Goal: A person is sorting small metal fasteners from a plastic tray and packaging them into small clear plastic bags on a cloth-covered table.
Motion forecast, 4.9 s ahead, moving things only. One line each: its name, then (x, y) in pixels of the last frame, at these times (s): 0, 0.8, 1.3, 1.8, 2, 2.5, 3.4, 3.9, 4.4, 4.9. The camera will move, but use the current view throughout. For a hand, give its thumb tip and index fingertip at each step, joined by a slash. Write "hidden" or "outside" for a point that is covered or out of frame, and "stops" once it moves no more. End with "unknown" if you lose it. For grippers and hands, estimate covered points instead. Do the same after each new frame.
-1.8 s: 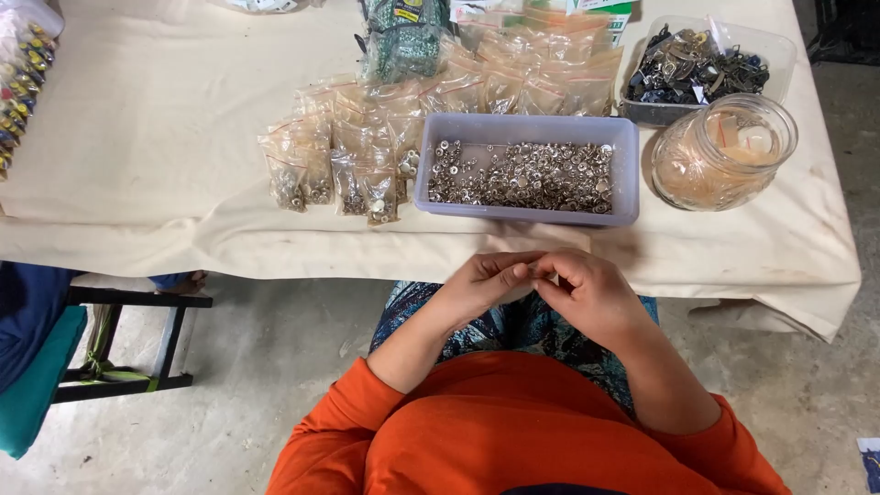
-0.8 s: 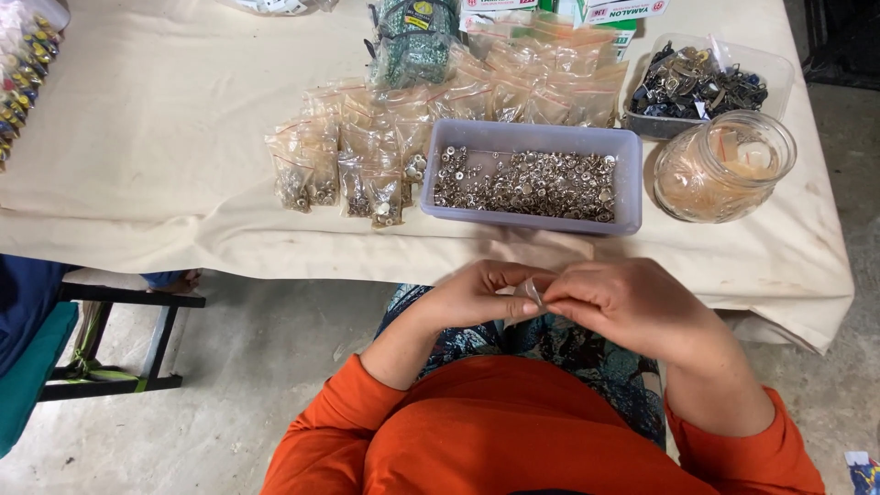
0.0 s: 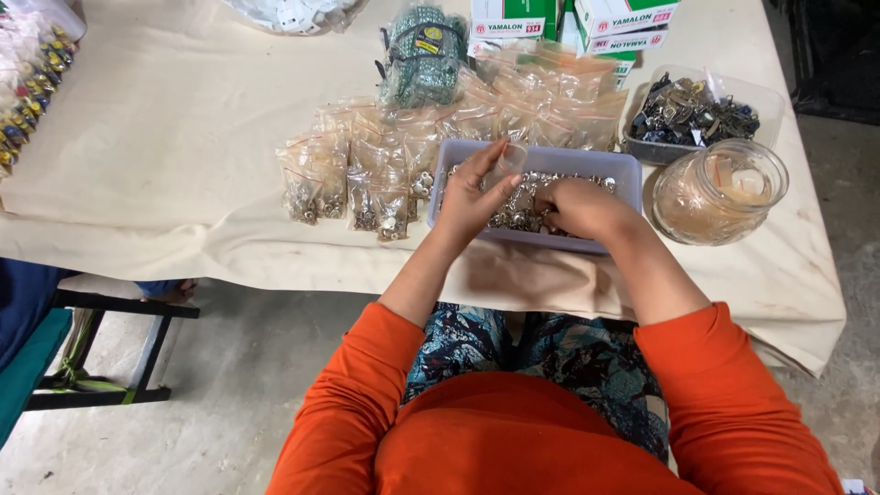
small clear zip bag: (506, 164) (518, 178) stops
left hand: (519, 181)/(507, 139) (526, 198)/(516, 157) stops
right hand: (542, 219)/(538, 210) (549, 163)/(545, 144) (548, 158)/(542, 137) (545, 163)/(537, 145) (543, 166)/(534, 149) (558, 176)/(552, 168) (569, 179)/(562, 171) (550, 172)/(543, 161) (602, 200)/(599, 202) (568, 207)/(565, 202)

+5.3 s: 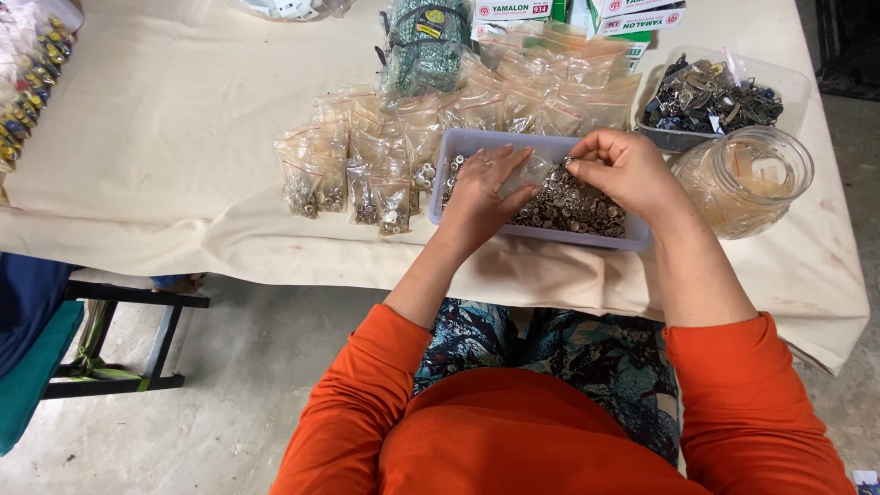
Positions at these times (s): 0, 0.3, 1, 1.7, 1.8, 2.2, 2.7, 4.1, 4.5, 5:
right hand: (571, 171)/(570, 158) (572, 162)/(572, 146) (549, 165)/(538, 152) (557, 199)/(551, 192) (560, 197)/(556, 192) (570, 154)/(565, 143) (548, 158)/(540, 144) (580, 175)/(573, 173) (558, 159)/(551, 156) (551, 160)/(543, 150)

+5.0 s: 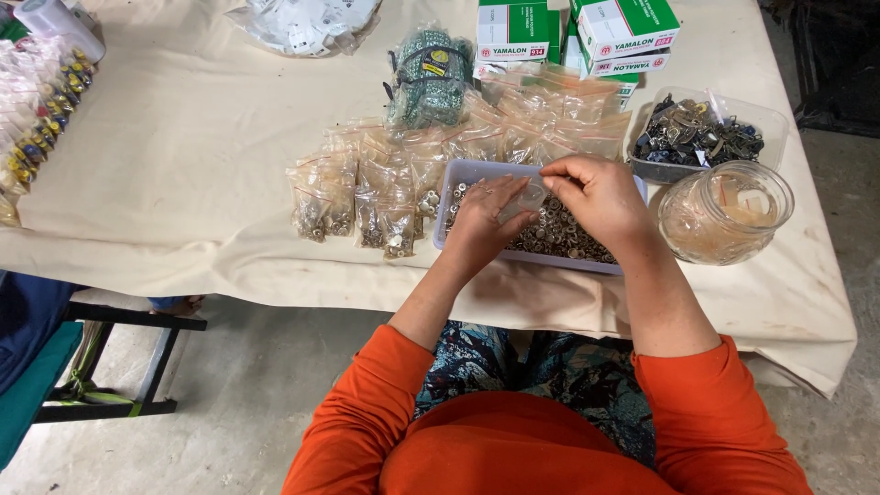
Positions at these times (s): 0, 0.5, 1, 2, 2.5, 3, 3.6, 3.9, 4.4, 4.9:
right hand: (549, 189)/(542, 181) (542, 231)/(534, 225) (564, 198)/(557, 190) (566, 179)/(558, 163) (549, 206)/(537, 196) (561, 206)/(552, 204) (566, 177)/(557, 168) (556, 183)/(547, 172) (563, 201)/(550, 197) (562, 217)/(567, 217)

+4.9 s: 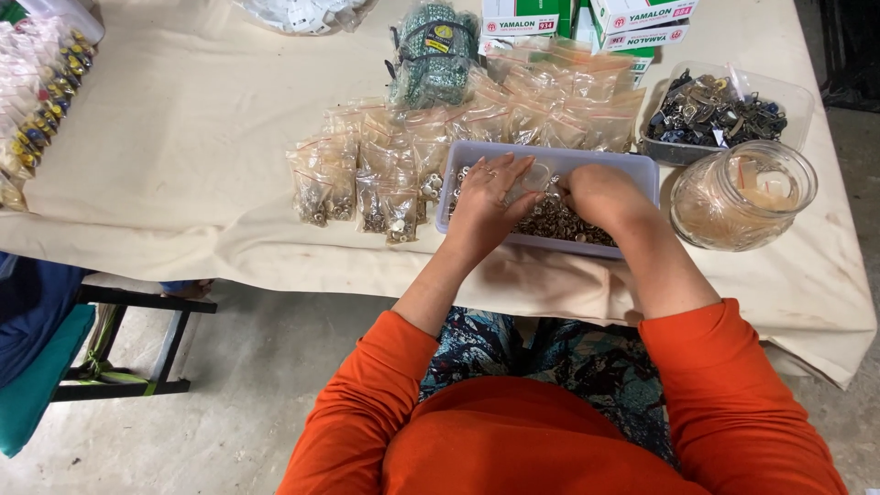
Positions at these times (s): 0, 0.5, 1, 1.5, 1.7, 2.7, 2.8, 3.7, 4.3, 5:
right hand: (570, 202)/(575, 201) (559, 193)/(564, 193) (562, 209)/(557, 204) (566, 211)/(557, 207) (578, 190)/(567, 184) (582, 177)/(575, 175) (574, 175)/(567, 172) (558, 206)/(546, 194) (603, 194)/(597, 187) (583, 188)/(576, 177)

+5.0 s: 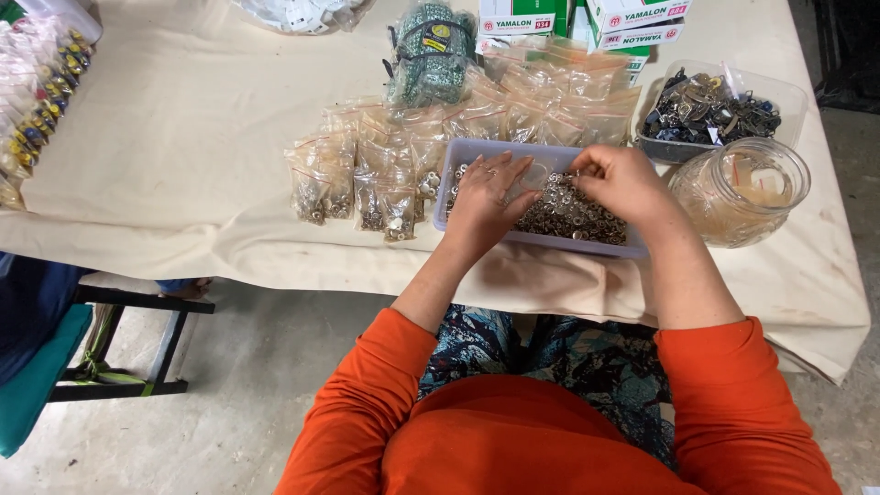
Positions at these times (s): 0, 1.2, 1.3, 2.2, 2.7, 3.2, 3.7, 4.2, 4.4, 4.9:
pinch of silver metal fasteners: hidden hidden hidden hidden hidden hidden hidden (571, 195) (577, 186) (581, 154)
right hand: (580, 185)/(572, 174) (555, 173)/(544, 153) (565, 169)/(551, 158) (576, 188)/(571, 177) (558, 174)/(546, 162) (570, 188)/(563, 185) (570, 212)/(571, 222) (566, 207)/(559, 198) (579, 193)/(572, 179) (580, 162)/(579, 140)

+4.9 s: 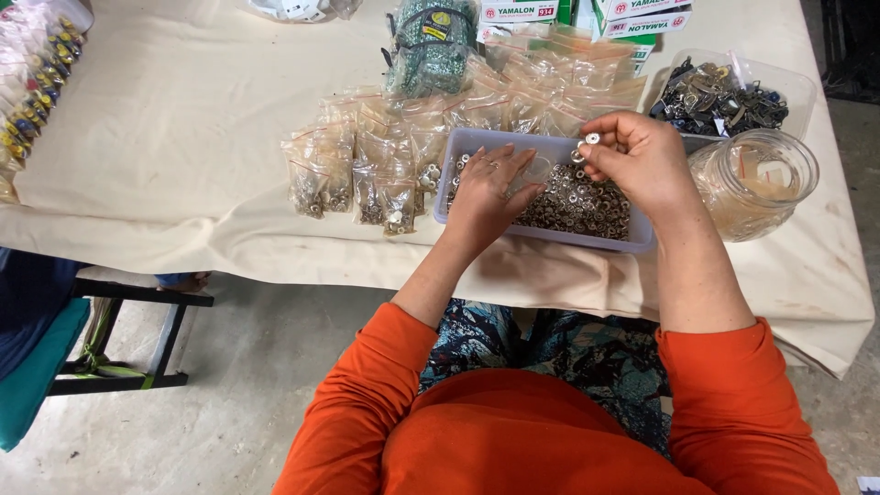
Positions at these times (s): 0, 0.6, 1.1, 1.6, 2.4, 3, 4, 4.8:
small clear zip bag: (532, 170) (535, 170) (533, 170) (533, 171) (532, 171) (542, 205) (328, 200) (330, 199)
pinch of silver metal fasteners: (586, 146) (562, 142) hidden hidden hidden hidden hidden hidden
left hand: (540, 190)/(530, 153) (539, 189)/(531, 152) (539, 189)/(531, 152) (539, 190)/(531, 152) (539, 190)/(531, 154) (561, 226)/(552, 183) (334, 217)/(305, 190) (325, 221)/(295, 190)
right hand: (585, 154)/(584, 131) (560, 157)/(555, 135) (568, 156)/(560, 144) (568, 183)/(560, 182) (553, 157)/(544, 149) (545, 197)/(547, 187) (613, 303)/(601, 267) (765, 181)/(728, 188)

